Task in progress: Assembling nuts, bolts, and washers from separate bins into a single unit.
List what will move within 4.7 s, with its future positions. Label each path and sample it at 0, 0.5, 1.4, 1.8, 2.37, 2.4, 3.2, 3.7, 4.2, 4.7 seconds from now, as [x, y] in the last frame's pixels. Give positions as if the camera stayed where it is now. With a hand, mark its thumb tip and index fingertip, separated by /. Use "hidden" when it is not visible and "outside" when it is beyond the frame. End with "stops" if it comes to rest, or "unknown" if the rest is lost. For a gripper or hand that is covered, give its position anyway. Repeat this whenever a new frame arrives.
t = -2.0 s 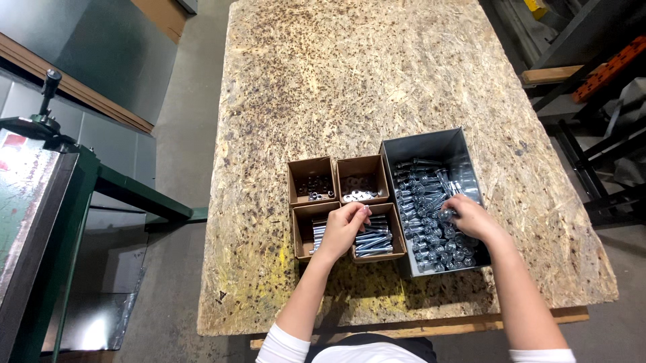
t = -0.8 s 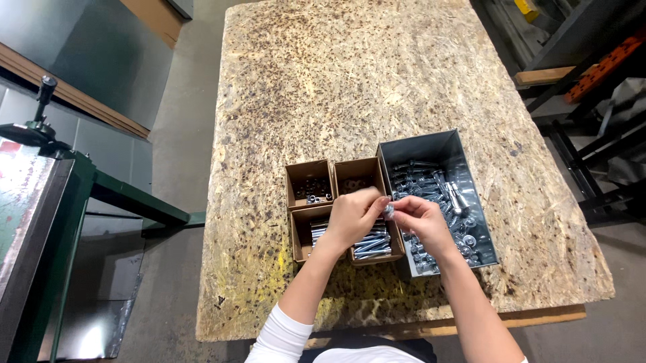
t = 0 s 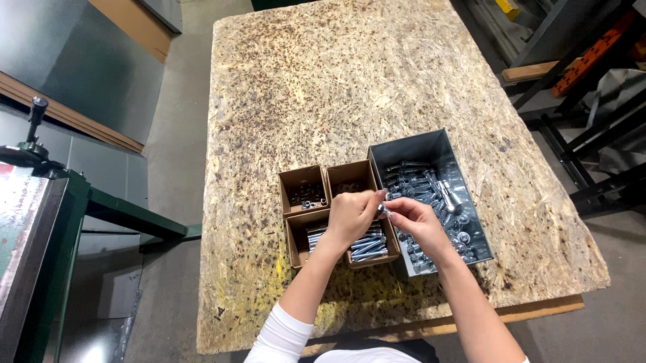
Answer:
steel anchor bolt: [384, 209] [388, 205] [383, 199] [370, 205] [357, 204] [356, 206] [369, 192] [368, 192] [386, 187] [395, 191]
left hand: [383, 193]/[374, 209] [386, 197]/[373, 197] [378, 195]/[379, 188] [370, 186]/[356, 204] [351, 191]/[345, 201] [351, 190]/[343, 202] [312, 197]/[310, 196] [364, 191]/[366, 176] [363, 187]/[364, 175] [357, 195]/[356, 192]
right hand: [388, 213]/[381, 202] [388, 207]/[383, 200] [387, 203]/[381, 194] [373, 207]/[368, 200] [361, 207]/[356, 198] [359, 208]/[354, 198] [376, 198]/[372, 189] [374, 200]/[367, 190] [390, 194]/[383, 185] [400, 199]/[394, 189]

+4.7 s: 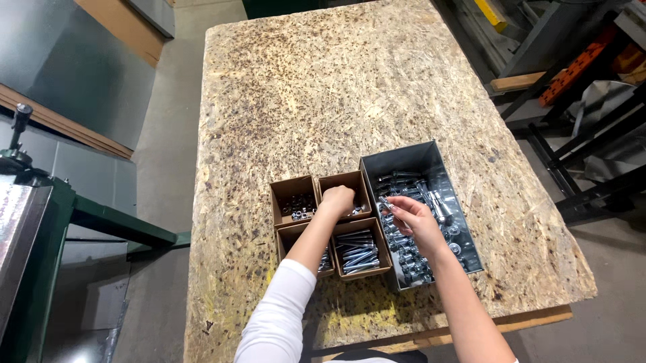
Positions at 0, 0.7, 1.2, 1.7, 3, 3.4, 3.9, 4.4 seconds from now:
steel anchor bolt: [387, 204] [370, 231] [348, 219] [370, 207] [357, 253] [360, 264] stops
steel anchor bolt: hidden hidden hidden hidden hidden hidden [410, 199] [418, 186]
metal anchor sleeve: hidden [363, 229] [315, 223] [314, 245] hidden hidden hidden hidden
left hand: [349, 204]/[349, 201] [362, 233]/[366, 227] [306, 231]/[308, 228] [305, 254]/[305, 255] [320, 238]/[314, 242] [325, 238]/[326, 240] [335, 240]/[338, 240] [346, 233]/[348, 227]
right hand: [392, 210]/[385, 200] [366, 240]/[360, 210] [359, 229]/[353, 218] [375, 212]/[371, 205] [366, 251]/[362, 250] [400, 206]/[397, 201] [410, 210]/[405, 201] [403, 194]/[410, 184]

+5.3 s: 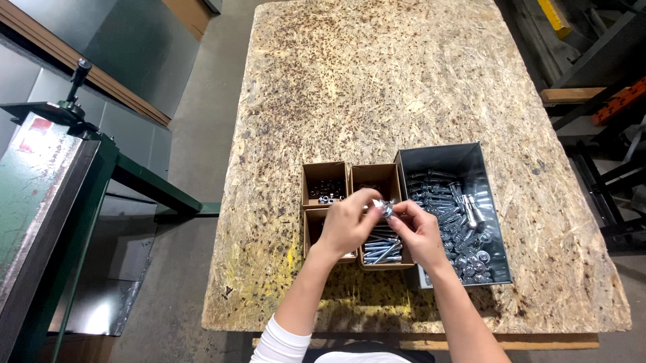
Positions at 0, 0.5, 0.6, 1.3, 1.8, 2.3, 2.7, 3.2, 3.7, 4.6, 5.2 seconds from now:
steel anchor bolt: [387, 210] [381, 212] [383, 210] [354, 203] [349, 182] [350, 173] [362, 174] [369, 175] [383, 179] [399, 177] [359, 198]
flat steel washer: hidden hidden hidden hidden hidden hidden [360, 173] [367, 173] [381, 176] hidden hidden
left hand: [379, 206]/[375, 211] [375, 209]/[378, 205] [378, 209]/[377, 208] [353, 188]/[344, 207] [346, 171]/[339, 176] [345, 171]/[348, 163] [338, 185]/[329, 184] [345, 176]/[347, 175] [375, 180]/[383, 167] [377, 179]/[384, 176] [347, 201]/[345, 196]
right hand: [389, 220]/[386, 213] [382, 219]/[379, 214] [380, 218]/[378, 213] [352, 207]/[352, 201] [345, 186]/[346, 179] [347, 181]/[351, 172] [355, 182]/[360, 172] [369, 180]/[370, 172] [382, 178]/[380, 176] [402, 185]/[398, 173] [369, 206]/[361, 190]

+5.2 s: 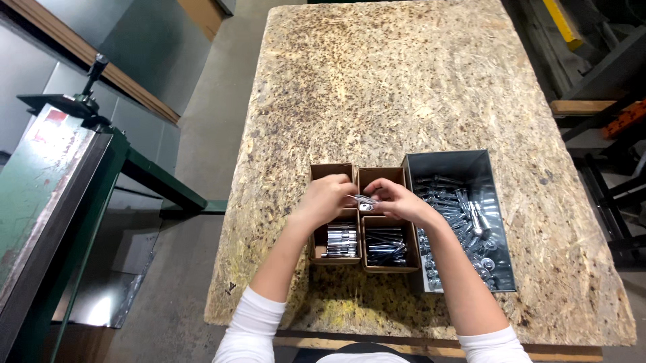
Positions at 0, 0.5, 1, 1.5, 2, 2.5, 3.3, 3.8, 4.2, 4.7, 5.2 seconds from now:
steel anchor bolt: [365, 201] [393, 199] [388, 214] [382, 250] [381, 250] hidden hidden hidden hidden hidden hidden
steel anchor bolt: hidden hidden hidden hidden hidden hidden [445, 197] [450, 189] [445, 213] [388, 241] [378, 224]
metal anchor sleeve: [352, 198] [340, 242] hidden hidden hidden hidden hidden hidden hidden hidden hidden
flat steel washer: hidden hidden hidden hidden hidden hidden hidden [449, 187] [445, 211] hidden hidden
left hand: [354, 203]/[352, 198] [335, 244]/[332, 243] [336, 243]/[336, 239] [342, 229]/[336, 233] [344, 229]/[337, 234] [343, 228]/[337, 233] [357, 223]/[359, 221] [357, 223]/[360, 223] [357, 228]/[359, 220] [386, 237]/[387, 234] [376, 215]/[367, 224]
right hand: [376, 209]/[368, 192] [394, 203]/[390, 197] [389, 223]/[383, 213] [387, 257]/[380, 257] [387, 255]/[387, 260] [393, 248]/[386, 244] [447, 203]/[446, 193] [441, 196]/[446, 185] [435, 219]/[443, 208] [383, 237]/[375, 246] [381, 229]/[375, 224]

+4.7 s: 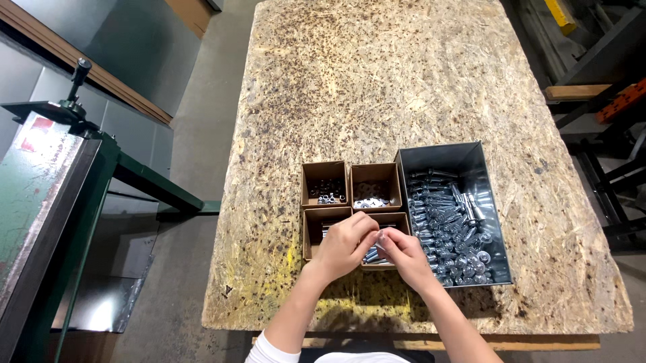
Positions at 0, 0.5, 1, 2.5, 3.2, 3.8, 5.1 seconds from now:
steel anchor bolt: [382, 238] [371, 221] [376, 211] [367, 208] [344, 184] [367, 176] [415, 191]
flat steel washer: hidden hidden hidden [367, 207] [365, 188] [364, 173] hidden
left hand: [379, 234]/[380, 231] [368, 212]/[360, 221] [371, 203]/[367, 204] [364, 195]/[358, 202] [342, 170]/[344, 181] [339, 187]/[329, 188] [386, 195]/[383, 187]
right hand: [376, 234]/[369, 243] [374, 225]/[368, 221] [376, 211]/[371, 206] [371, 213]/[367, 207] [344, 189]/[342, 183] [369, 178]/[368, 175] [414, 183]/[410, 177]

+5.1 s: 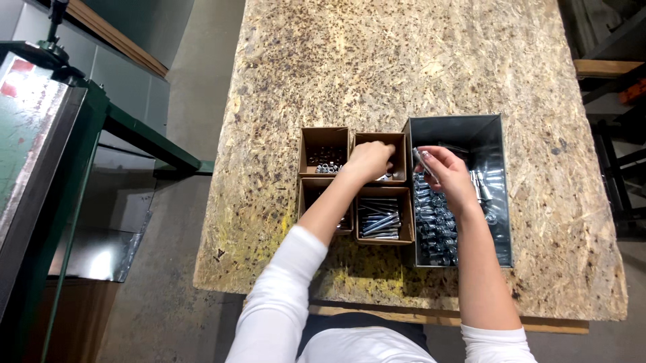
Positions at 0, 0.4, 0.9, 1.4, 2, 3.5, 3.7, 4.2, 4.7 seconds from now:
steel anchor bolt: [423, 163] [387, 186] [384, 183] [389, 193] [377, 209] hidden hidden hidden hidden
steel anchor bolt with nut and washer: hidden hidden hidden hidden hidden [461, 186] [476, 168] [405, 177] [394, 174]
left hand: [390, 166]/[388, 157] [377, 189]/[373, 181] [327, 205]/[325, 204] [335, 215]/[329, 211] [342, 215]/[338, 215] [347, 191]/[347, 192] [355, 179]/[359, 175] [400, 176]/[406, 166] [387, 165]/[387, 163]
right hand: [423, 156]/[419, 149] [382, 162]/[378, 162] [388, 184]/[384, 180] [394, 205]/[387, 189] [386, 215]/[379, 216] [456, 198]/[451, 184] [465, 177]/[470, 166] [402, 182]/[401, 174] [394, 180]/[394, 175]

